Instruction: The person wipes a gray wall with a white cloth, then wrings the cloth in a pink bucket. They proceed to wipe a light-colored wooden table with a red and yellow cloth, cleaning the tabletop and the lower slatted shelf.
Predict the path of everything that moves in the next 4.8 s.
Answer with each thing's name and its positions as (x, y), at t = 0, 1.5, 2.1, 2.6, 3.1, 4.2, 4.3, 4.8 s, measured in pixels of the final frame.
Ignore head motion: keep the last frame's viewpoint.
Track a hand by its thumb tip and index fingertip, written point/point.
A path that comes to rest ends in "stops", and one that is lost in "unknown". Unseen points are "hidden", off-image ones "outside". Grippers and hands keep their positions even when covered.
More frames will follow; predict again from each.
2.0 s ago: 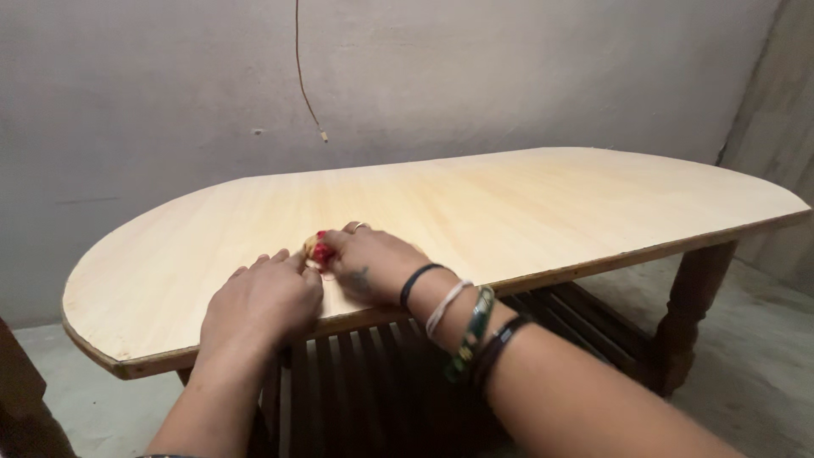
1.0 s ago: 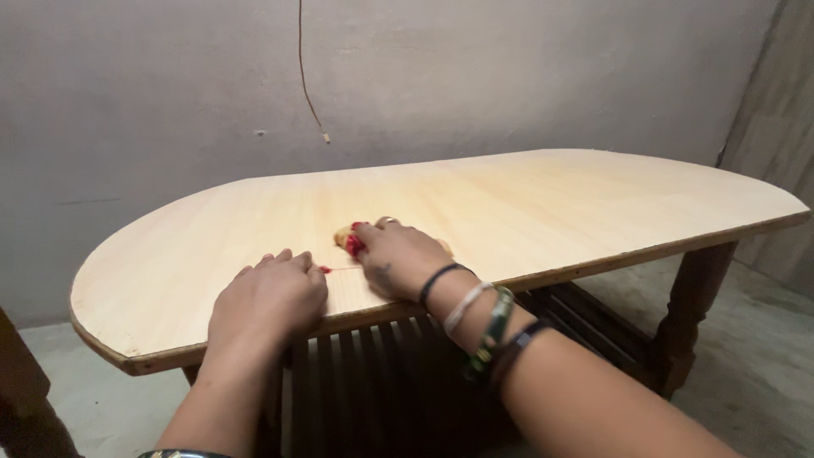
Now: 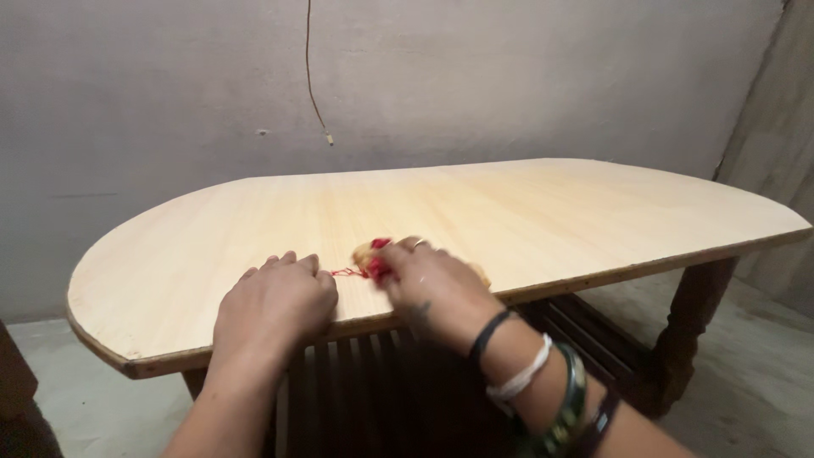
red and yellow cloth: (379, 260) (330, 257) (327, 278) (309, 197) hidden (418, 201) (406, 201) (336, 202)
left hand: (314, 271)/(311, 262) (311, 298)/(291, 240) (311, 253)/(306, 260) (303, 191)/(285, 191) (314, 191)/(298, 193) (340, 203)/(323, 194) (340, 201)/(322, 191) (327, 181)/(314, 167)
right hand: (382, 271)/(383, 260) (335, 264)/(334, 262) (338, 273)/(317, 275) (312, 226)/(316, 210) (309, 236)/(304, 233) (433, 211)/(432, 209) (401, 216)/(401, 215) (335, 220)/(329, 214)

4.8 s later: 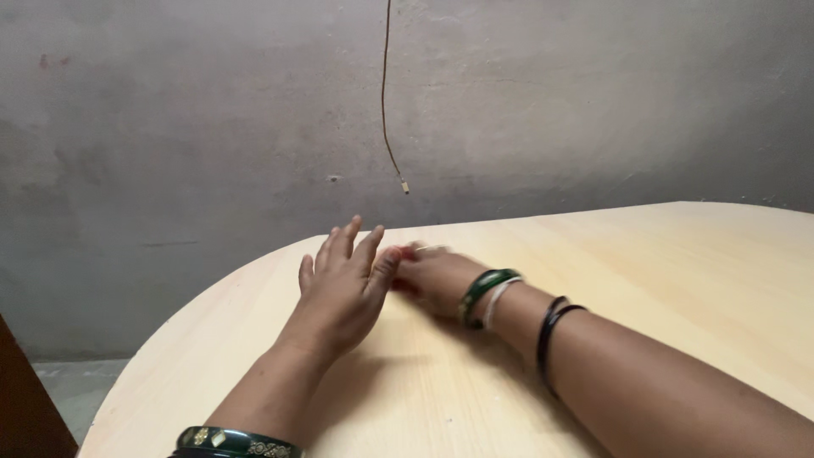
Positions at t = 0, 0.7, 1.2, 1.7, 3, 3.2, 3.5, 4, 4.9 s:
red and yellow cloth: (404, 265) (188, 321) (268, 293) (328, 272) (787, 298) outside outside outside (364, 388)
left hand: (394, 253)/(377, 227) (277, 259)/(247, 264) (269, 254)/(251, 262) (282, 253)/(270, 263) outside/(778, 305) outside outside outside outside/(375, 366)
right hand: (403, 290)/(396, 278) (216, 359)/(176, 330) (315, 322)/(316, 311) (239, 329)/(226, 300) (804, 344)/(750, 310) outside outside outside (388, 446)/(362, 384)

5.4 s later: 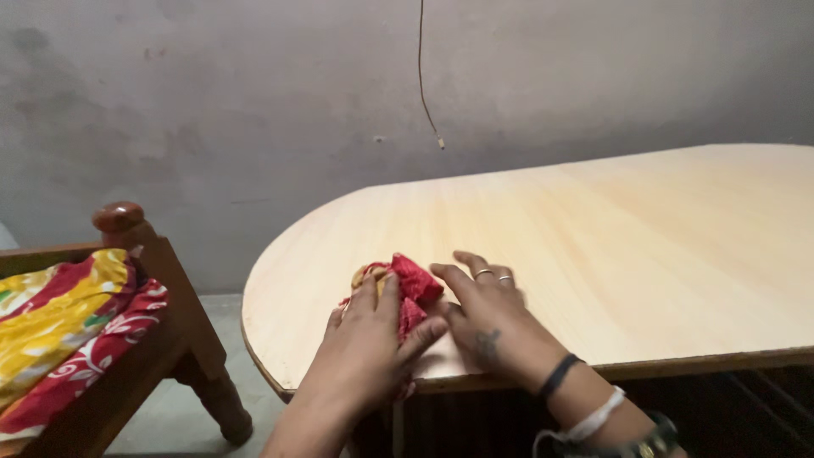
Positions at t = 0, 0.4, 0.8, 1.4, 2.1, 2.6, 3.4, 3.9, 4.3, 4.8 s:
red and yellow cloth: (397, 288) (413, 248) (395, 298) (404, 255) (384, 290) (337, 265) (321, 248) (375, 311) (411, 248) (415, 262)
left hand: (443, 321)/(386, 272) (431, 259)/(410, 234) (425, 310)/(389, 304) (426, 264)/(402, 241) (410, 310)/(377, 295) (362, 285)/(334, 270) (347, 259)/(315, 245) (399, 339)/(371, 302) (438, 268)/(411, 244) (449, 287)/(424, 264)
right hand: (442, 307)/(436, 270) (434, 320)/(454, 283) (441, 316)/(451, 266) (460, 315)/(445, 278) (432, 327)/(437, 302) (439, 321)/(441, 295) (441, 321)/(444, 298) (447, 319)/(445, 295) (447, 321)/(446, 277) (468, 293)/(453, 238)

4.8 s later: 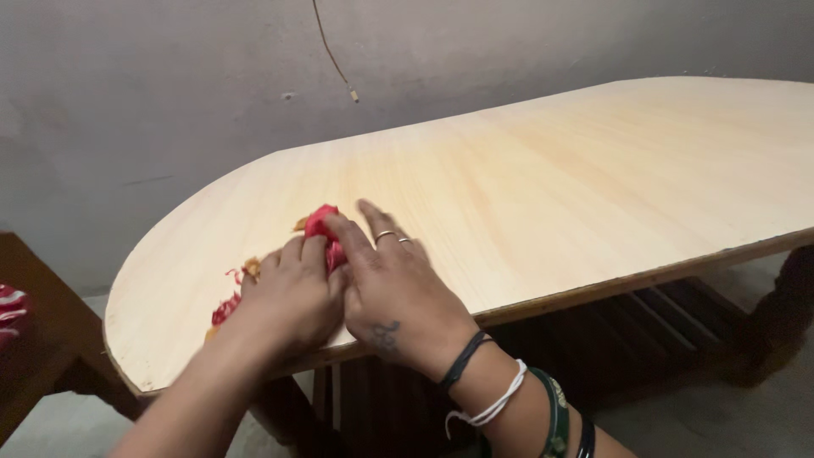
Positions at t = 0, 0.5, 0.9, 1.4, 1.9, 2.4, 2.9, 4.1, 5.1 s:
red and yellow cloth: (305, 244) (419, 216) (475, 187) (568, 186) (555, 167) (671, 191) (616, 165) outside outside
left hand: (344, 269)/(321, 245) (350, 172)/(418, 189) (405, 189)/(410, 171) (474, 249)/(451, 216) (568, 212)/(537, 167) (578, 254)/(535, 216) (601, 269)/(573, 211) (730, 240)/(689, 190) (765, 251)/(714, 226)
right hand: (353, 274)/(334, 213) (405, 237)/(414, 224) (406, 238)/(420, 189) (504, 222)/(510, 182) (523, 244)/(506, 205) (597, 229)/(601, 205) (589, 207)/(577, 194) (764, 189)/(766, 181) (811, 182)/(813, 174)

